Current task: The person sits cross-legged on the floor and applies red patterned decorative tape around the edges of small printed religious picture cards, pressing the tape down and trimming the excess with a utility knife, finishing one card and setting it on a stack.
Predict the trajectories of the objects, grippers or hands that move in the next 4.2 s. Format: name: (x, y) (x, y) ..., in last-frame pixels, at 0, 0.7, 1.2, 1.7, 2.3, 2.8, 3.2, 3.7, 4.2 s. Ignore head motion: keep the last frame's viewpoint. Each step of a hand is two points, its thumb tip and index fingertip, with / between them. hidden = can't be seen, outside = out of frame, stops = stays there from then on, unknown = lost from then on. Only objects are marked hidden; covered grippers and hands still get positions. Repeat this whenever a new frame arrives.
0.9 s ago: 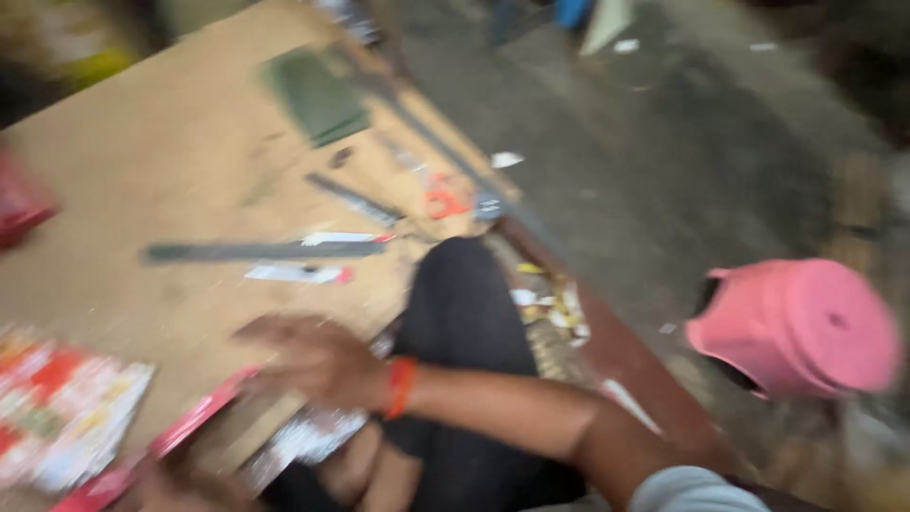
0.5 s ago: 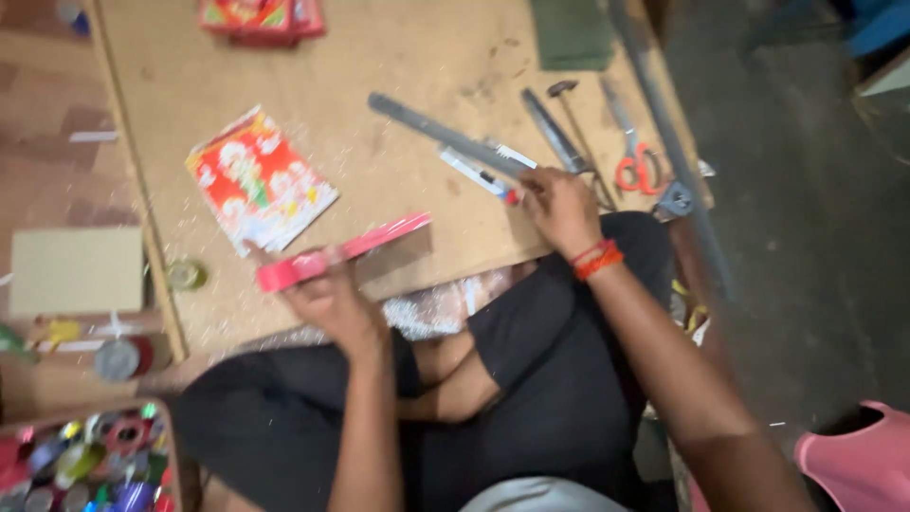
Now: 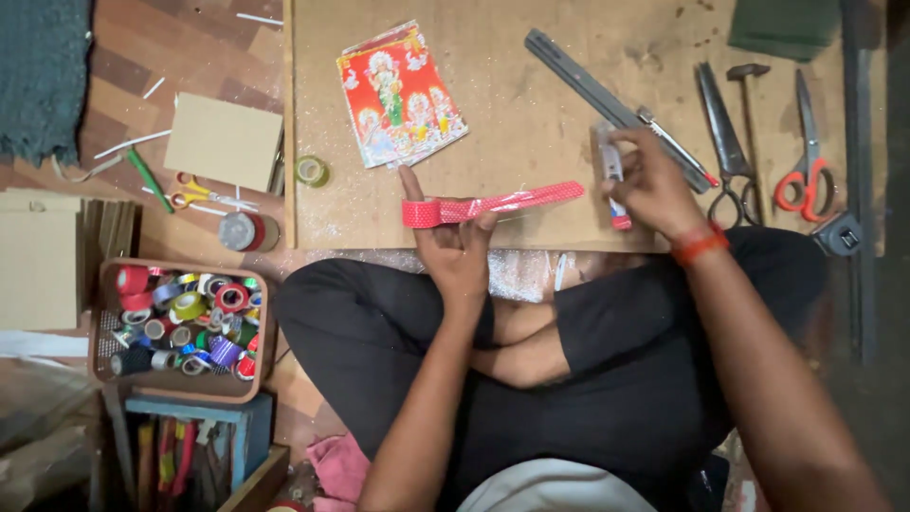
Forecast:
red polka-dot tape roll: (421, 213) (425, 232) (428, 231) (428, 230) (429, 229) (427, 228) (423, 207) stops
picture card with red taped edge: (523, 202) (524, 219) (527, 220) (525, 221) (525, 221) (526, 221) (523, 217) (517, 218) (524, 210)
utility knife: (613, 176) (588, 294) (586, 294) (579, 283) (571, 301) (623, 272) (616, 159) stops
left hand: (494, 210)/(400, 175) (498, 226)/(406, 190) (501, 230)/(411, 189) (501, 232)/(414, 188) (502, 232)/(416, 189) (501, 231)/(415, 183) (479, 205)/(415, 165) (479, 209)/(413, 176) (472, 198)/(408, 169)
right hand: (607, 188)/(613, 139) (562, 274)/(570, 242) (557, 276)/(559, 247) (557, 267)/(553, 233) (541, 280)/(538, 255) (580, 252)/(589, 232) (634, 204)/(629, 171) (550, 231)/(534, 209) (540, 220)/(556, 204)

